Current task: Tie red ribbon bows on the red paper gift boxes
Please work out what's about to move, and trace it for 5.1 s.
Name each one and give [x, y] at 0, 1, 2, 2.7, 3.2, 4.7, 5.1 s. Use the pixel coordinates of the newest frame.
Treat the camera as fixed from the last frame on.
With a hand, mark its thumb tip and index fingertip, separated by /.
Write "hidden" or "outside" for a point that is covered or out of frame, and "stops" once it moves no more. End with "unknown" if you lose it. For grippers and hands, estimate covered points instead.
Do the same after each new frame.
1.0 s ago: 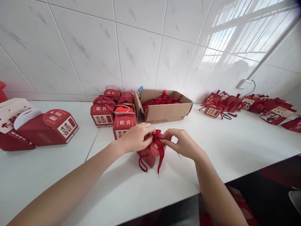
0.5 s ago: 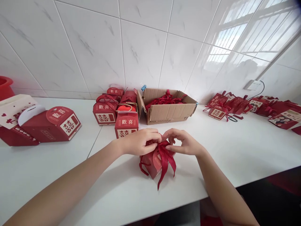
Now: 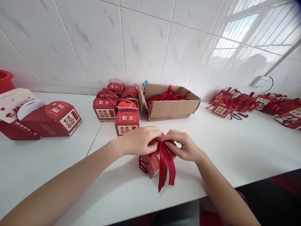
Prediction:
left hand: [155, 142]/[155, 145] [150, 141]/[160, 138] [164, 143]/[160, 147] [162, 134]/[156, 145] [159, 144]/[157, 140] [161, 143]/[156, 146] [160, 140]/[157, 145]
right hand: [169, 143]/[161, 143] [172, 149]/[157, 153] [171, 148]/[158, 154] [172, 148]/[159, 151] [170, 148]/[162, 141] [169, 147]/[165, 138] [168, 142]/[176, 151]

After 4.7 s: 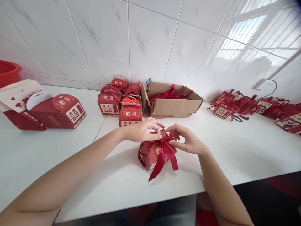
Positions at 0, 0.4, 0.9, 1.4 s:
right hand: [170, 142]/[166, 135] [169, 138]/[176, 147] [169, 138]/[176, 148] [169, 139]/[176, 149]

